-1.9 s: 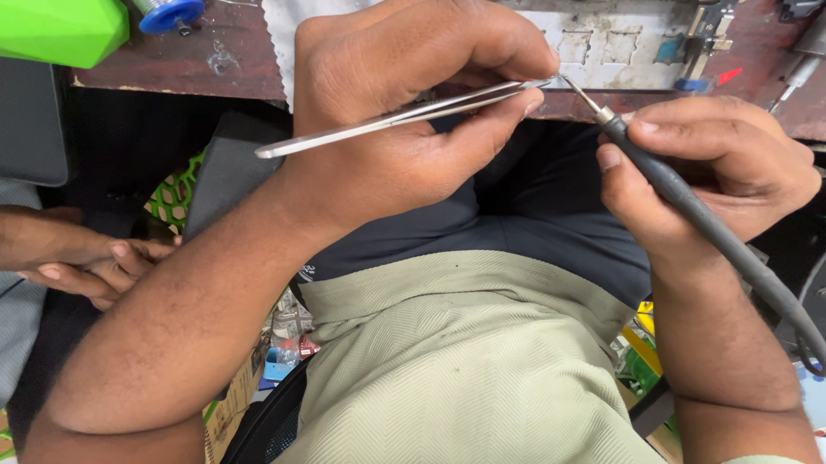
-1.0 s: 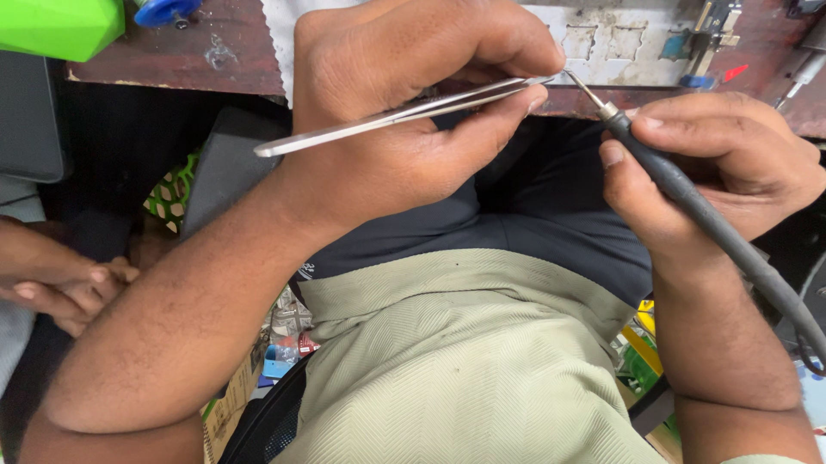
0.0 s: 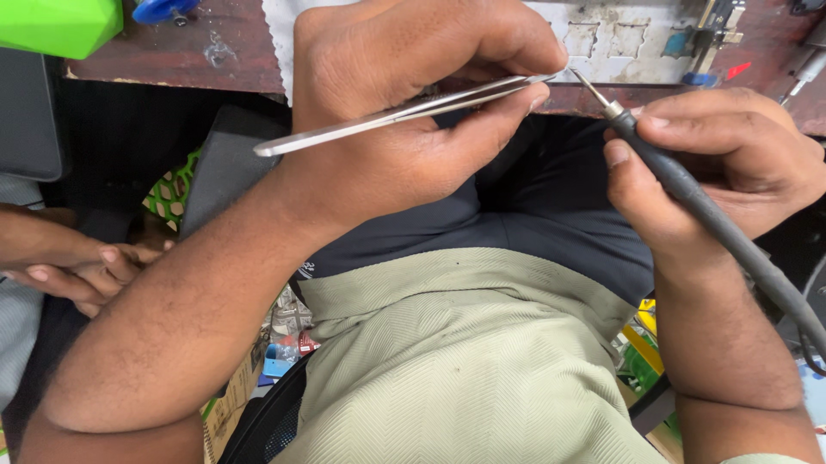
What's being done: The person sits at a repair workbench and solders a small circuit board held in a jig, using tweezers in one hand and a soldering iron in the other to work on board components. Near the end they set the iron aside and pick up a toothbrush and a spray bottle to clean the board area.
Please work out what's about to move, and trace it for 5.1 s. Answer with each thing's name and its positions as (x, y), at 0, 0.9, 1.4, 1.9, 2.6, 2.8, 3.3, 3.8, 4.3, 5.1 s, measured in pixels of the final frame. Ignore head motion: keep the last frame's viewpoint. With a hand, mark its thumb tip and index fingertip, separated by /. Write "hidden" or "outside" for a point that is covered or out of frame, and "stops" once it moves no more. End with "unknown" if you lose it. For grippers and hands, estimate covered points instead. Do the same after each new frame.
silver metal tweezers: (404, 113) (422, 144) (435, 162) (433, 160) (431, 164) (434, 164) (435, 164) (433, 162) (429, 153) (420, 136)
black-handled soldering iron: (689, 193) (686, 203) (680, 204) (680, 202) (679, 205) (679, 205) (677, 204) (677, 204) (679, 207) (677, 200)
left hand: (516, 85)/(526, 74) (517, 103)/(538, 85) (519, 115)/(545, 104) (517, 114)/(542, 104) (517, 119)/(544, 111) (516, 120)/(542, 110) (517, 120)/(539, 115) (514, 117)/(537, 112) (519, 106)/(540, 101) (520, 93)/(537, 96)

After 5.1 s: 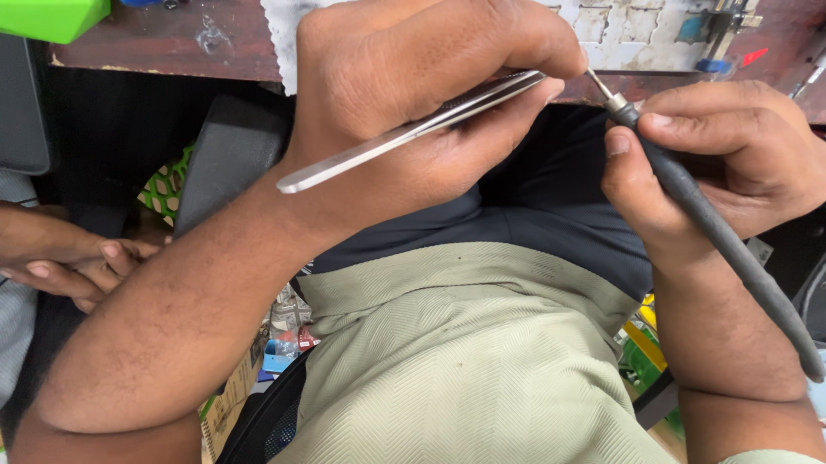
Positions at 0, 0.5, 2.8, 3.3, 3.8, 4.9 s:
silver metal tweezers: (423, 126) (423, 129) (414, 92) (410, 86) (397, 110) (422, 159)
left hand: (529, 80)/(548, 83) (527, 78)/(552, 81) (510, 77)/(506, 50) (518, 71)/(510, 44) (514, 93)/(511, 64) (547, 141)/(540, 129)

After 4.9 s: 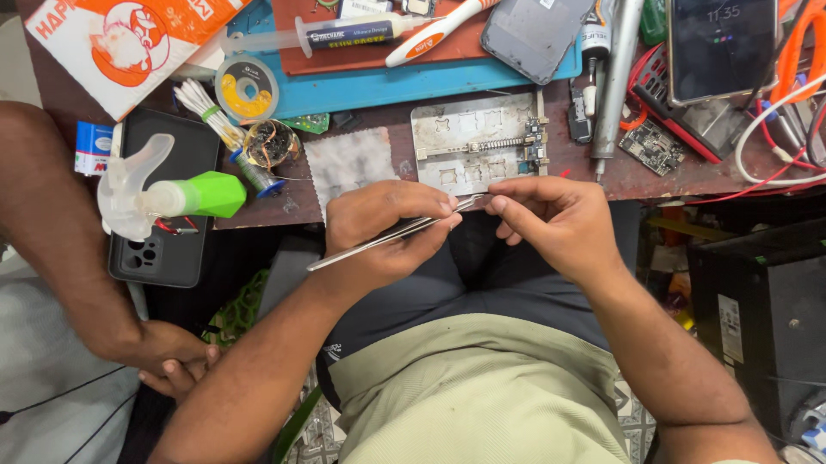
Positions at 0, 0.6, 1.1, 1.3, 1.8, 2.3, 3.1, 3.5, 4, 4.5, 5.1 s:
silver metal tweezers: (394, 235) (406, 252) (380, 227) (370, 209) (369, 210) (383, 222) (377, 226) stops
left hand: (454, 220)/(443, 213) (462, 236)/(459, 227) (445, 204)/(429, 192) (431, 188)/(415, 175) (430, 189)/(415, 174) (443, 198)/(426, 187) (440, 195)/(421, 186) stops
right hand: (503, 204)/(494, 188) (497, 208)/(494, 204) (543, 197)/(541, 193) (571, 184)/(567, 178) (647, 208)/(627, 219) (554, 140)/(564, 138) (548, 130)/(566, 126) (548, 129)/(566, 125) (547, 131)/(561, 127) (554, 143)/(559, 132) (557, 138)/(558, 130)

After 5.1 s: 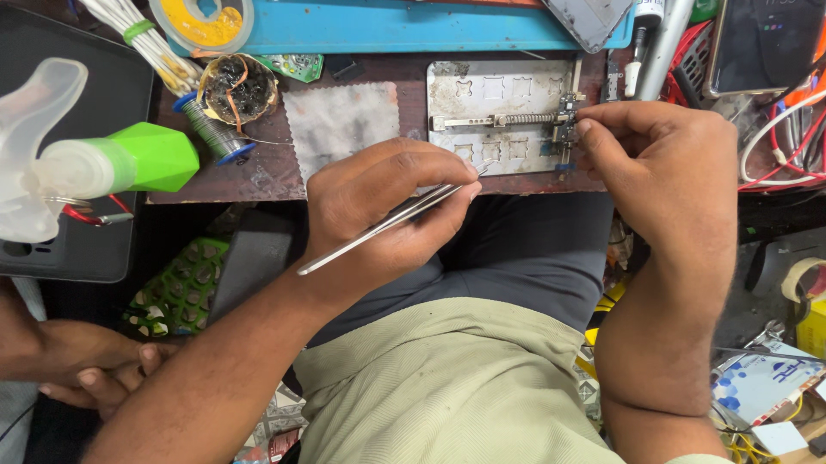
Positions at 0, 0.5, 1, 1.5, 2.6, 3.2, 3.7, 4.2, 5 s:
silver metal tweezers: (392, 222) (394, 222) (393, 223) (395, 224) (463, 72) (468, 83) stops
left hand: (475, 186)/(460, 176) (479, 186)/(464, 176) (476, 187)/(465, 178) (476, 189)/(466, 180) (536, 117)/(522, 64) (488, 107)/(472, 101) (562, 131)/(576, 105) (548, 136)/(558, 110) (553, 125)/(565, 107)

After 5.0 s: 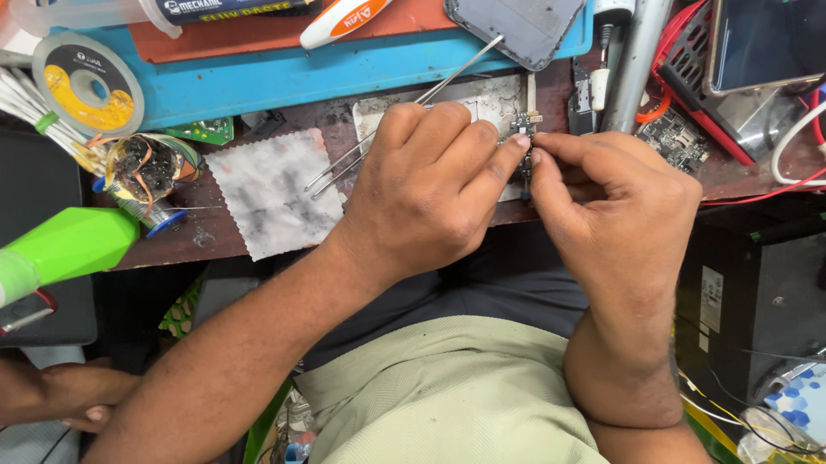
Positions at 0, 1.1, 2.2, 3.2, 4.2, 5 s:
silver metal tweezers: (404, 115) (404, 115) (404, 115) (615, 235) (694, 176) (675, 170)
tiny metal connector: hidden hidden (530, 163) hidden (535, 142) (533, 145)
left hand: (496, 162)/(510, 139) (498, 171)/(504, 138) (490, 154)/(500, 138) (569, 284)/(585, 250) (525, 183)/(514, 115) (527, 178)/(515, 106)
right hand: (543, 153)/(547, 131) (536, 163)/(540, 143) (543, 158)/(556, 146) (529, 266)/(545, 218) (608, 166)/(707, 150) (603, 156)/(622, 139)

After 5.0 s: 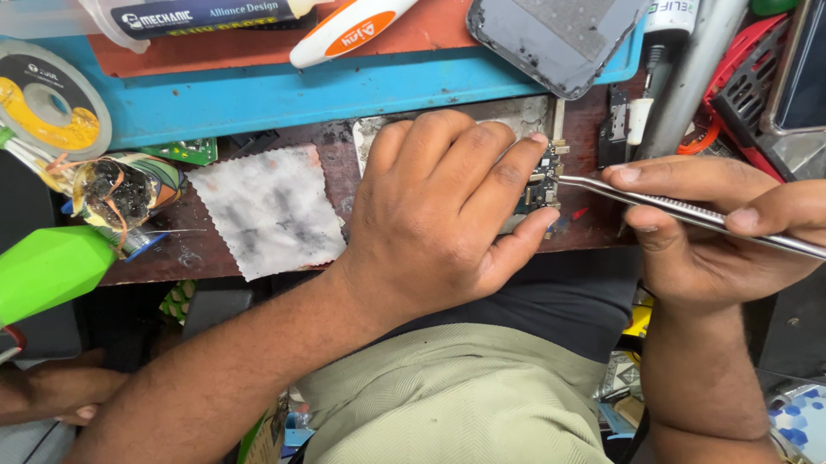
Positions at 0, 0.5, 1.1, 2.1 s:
right hand: (631, 196)/(654, 175) (647, 199)/(697, 186) (629, 210)/(657, 176) (618, 208)/(672, 183)

